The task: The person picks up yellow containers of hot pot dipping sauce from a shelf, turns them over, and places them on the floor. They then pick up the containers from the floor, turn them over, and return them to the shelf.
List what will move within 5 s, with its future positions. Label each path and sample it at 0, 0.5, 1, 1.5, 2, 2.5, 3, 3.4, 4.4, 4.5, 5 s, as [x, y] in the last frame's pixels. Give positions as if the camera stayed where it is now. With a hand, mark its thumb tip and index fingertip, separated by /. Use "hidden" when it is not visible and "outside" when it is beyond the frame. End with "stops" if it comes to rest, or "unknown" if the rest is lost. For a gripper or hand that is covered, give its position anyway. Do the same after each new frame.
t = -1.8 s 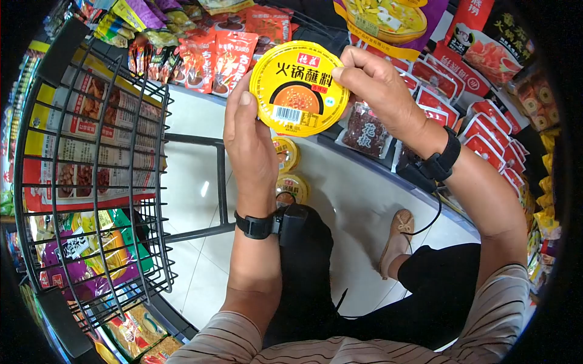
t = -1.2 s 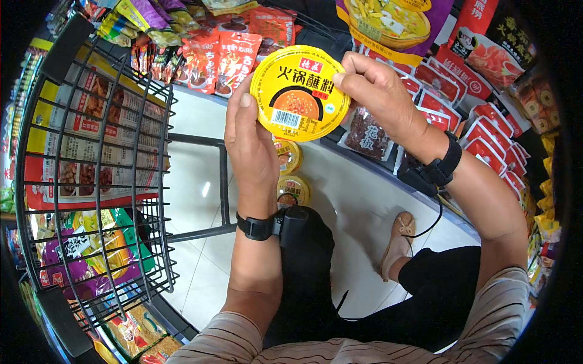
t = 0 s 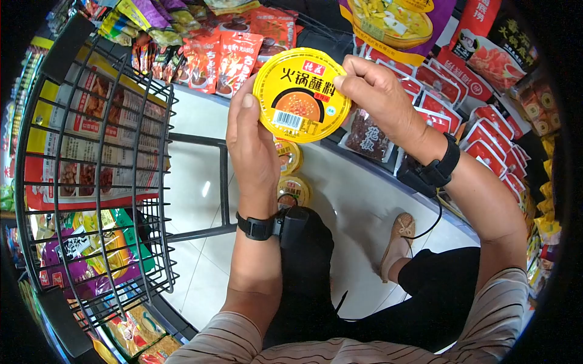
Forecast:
yellow hot pot sauce tub: [302, 95] [303, 111] [321, 122] [342, 134] [361, 135] [394, 127] [406, 121] [394, 106] [356, 98] [356, 99] [350, 101]
left hand: [244, 97]/[258, 75] [243, 97]/[260, 75] [245, 96]/[263, 75] [248, 96]/[265, 74] [271, 101]/[267, 73] [279, 104]/[266, 71] [283, 103]/[266, 69] [287, 103]/[273, 71] [303, 105]/[303, 100] stops
right hand: [338, 79]/[353, 93] [340, 79]/[355, 95] [340, 79]/[353, 95] [339, 78]/[347, 95] [341, 71]/[349, 88] [341, 68]/[349, 81] [345, 75]/[343, 77] [346, 75]/[343, 77] [351, 91]/[348, 96] stops

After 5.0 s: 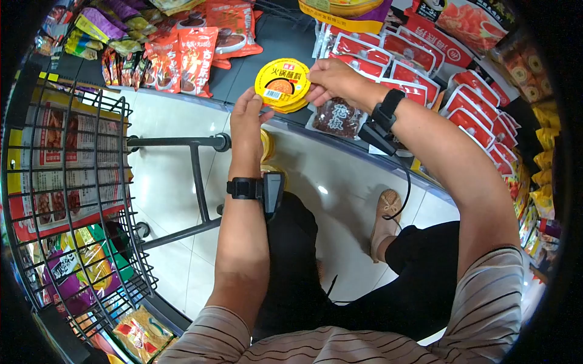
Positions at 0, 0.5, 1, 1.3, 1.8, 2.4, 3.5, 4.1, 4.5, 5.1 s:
yellow hot pot sauce tub: [282, 82] [268, 81] stops
yellow hot pot sauce tub: [265, 145] [265, 145] [252, 146] [246, 148] [236, 133] [243, 109] [242, 95] [236, 101] [206, 86] [222, 83]
left hand: [258, 95]/[258, 89] [222, 125]/[223, 126] [241, 153]/[239, 158] [234, 148]/[233, 151] [210, 128]/[212, 129] [206, 101]/[220, 97] [206, 107]/[220, 105] [220, 113]/[228, 118] [198, 103]/[205, 104] [212, 93]/[214, 96]
right hand: [307, 74]/[307, 80] [291, 52]/[291, 57] [284, 68]/[283, 71] [276, 74]/[276, 76] [244, 88]/[254, 102] [252, 86]/[253, 96] [262, 71]/[260, 81] [256, 69]/[258, 86] [278, 59]/[277, 70] [278, 64]/[276, 76]

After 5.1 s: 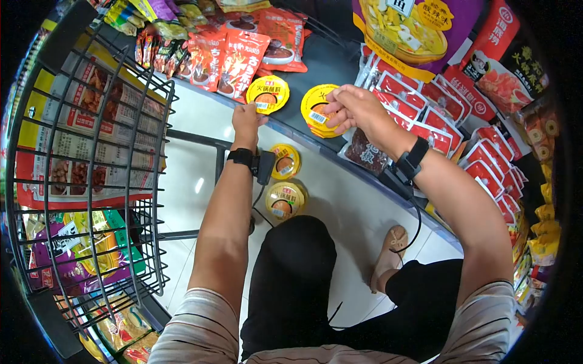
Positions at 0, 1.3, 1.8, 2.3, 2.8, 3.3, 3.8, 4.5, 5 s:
yellow hot pot sauce tub: [268, 94] [279, 98] [286, 104] [277, 103] stops
yellow hot pot sauce tub: [284, 161] [284, 161] [284, 161] [284, 161] [282, 160] [264, 156] [276, 98] [308, 112] [288, 124]
left hand: [253, 101]/[254, 104] [267, 104]/[269, 106] [274, 104]/[274, 107] [265, 158]/[261, 162] [270, 163]/[269, 166] [248, 159]/[252, 161] [240, 114]/[258, 110] [266, 117]/[297, 99] [275, 126]/[317, 115]
right hand: [336, 91]/[328, 101] [341, 91]/[334, 100] [339, 91]/[332, 100] [313, 119]/[311, 128] [311, 130]/[311, 140] [306, 125]/[306, 132] [325, 67]/[315, 90] [350, 47]/[329, 79] [319, 85]/[306, 86]

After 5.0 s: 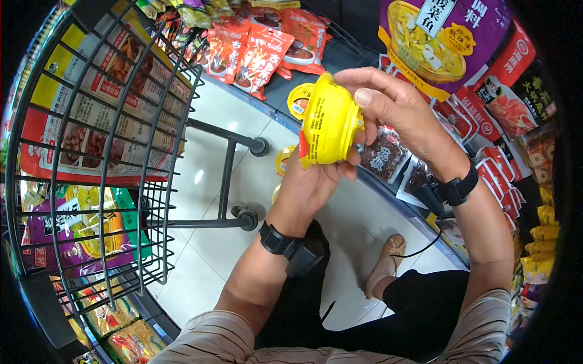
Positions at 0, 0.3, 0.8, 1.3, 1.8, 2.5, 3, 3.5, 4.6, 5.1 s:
yellow hot pot sauce tub: [330, 121] [336, 121] [344, 123] [336, 120] [335, 122] [352, 117] [348, 117] [361, 121] [324, 97] [324, 99]
left hand: [304, 123]/[343, 118] [326, 123]/[366, 129] [336, 121]/[361, 124] [314, 117]/[338, 117] [307, 116]/[334, 116] [304, 116]/[334, 118] [302, 117]/[336, 127] [302, 112]/[329, 139] [285, 100]/[285, 105] [293, 98]/[289, 105]
right hand: [358, 90]/[340, 89] [359, 88]/[343, 99] [360, 92]/[346, 101] [348, 108]/[342, 100] [355, 95]/[348, 104] [368, 101]/[355, 102] [360, 109]/[355, 107] [366, 117]/[375, 125] [378, 97]/[372, 102] [368, 105]/[365, 111]

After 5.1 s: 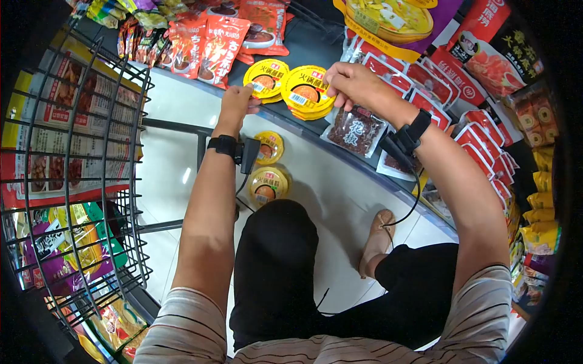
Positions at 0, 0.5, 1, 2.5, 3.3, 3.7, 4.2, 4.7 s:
yellow hot pot sauce tub: [268, 147] [268, 147] [266, 147] [290, 67] [308, 67] [309, 73] [287, 97] [289, 102]
left hand: [253, 83]/[251, 90] [253, 146]/[247, 147] [260, 152]/[257, 157] [261, 89]/[261, 99] [268, 83]/[278, 89] [268, 83]/[270, 81] [280, 94]/[296, 87] [297, 95]/[312, 101]
right hand: [329, 78]/[327, 84] [321, 78]/[316, 83] [328, 82]/[323, 88] [310, 59]/[307, 65] [325, 54]/[319, 59] [322, 56]/[321, 61] [302, 59]/[288, 68] [300, 71]/[289, 72]

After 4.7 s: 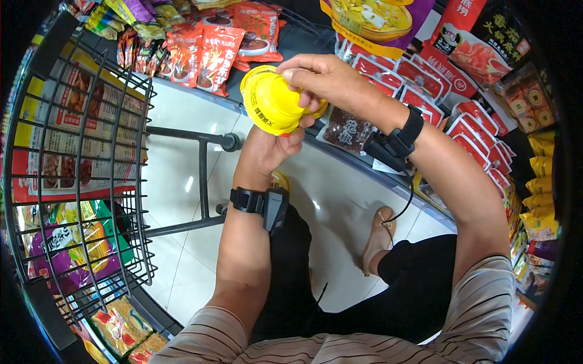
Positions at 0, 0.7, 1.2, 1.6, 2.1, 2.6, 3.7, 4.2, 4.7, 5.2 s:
yellow hot pot sauce tub: [318, 106] [318, 106] [318, 106] [318, 106] [318, 106] [318, 106] [292, 93] [293, 91] [274, 83] [264, 79]
yellow hot pot sauce tub: [266, 102] [266, 102] [266, 102] [266, 102] [266, 102] [266, 102] [266, 102] [264, 102] [249, 96] [240, 90]
yellow hot pot sauce tub: [251, 79] [251, 79] [251, 79] [251, 79] [251, 79] [251, 79] [251, 79] [236, 97] [230, 87] [227, 81]
yellow hot pot sauce tub: [275, 102] [281, 88] [264, 91] [254, 92] [274, 93] [242, 78] [258, 77] [257, 77] [242, 71] [233, 67]
stack of yellow hot pot sauce tubs: [306, 115] [306, 115] [306, 115] [306, 115] [306, 115] [306, 115] [298, 116] [299, 114] [281, 106] [272, 101]
left hand: [288, 97]/[302, 102] [258, 93]/[251, 88] [249, 93]/[254, 81] [240, 92]/[241, 76] [246, 91]/[260, 92] [228, 87]/[236, 85] [248, 107]/[251, 109] [256, 103]/[261, 104] [243, 96]/[245, 96] [235, 91]/[238, 89]
right hand: [289, 75]/[279, 77] [298, 79]/[297, 80] [285, 106]/[283, 78] [279, 116]/[279, 83] [293, 78]/[292, 89] [318, 61]/[314, 68] [313, 93]/[316, 107] [309, 94]/[309, 106] [288, 86]/[286, 98] [277, 81]/[274, 91]

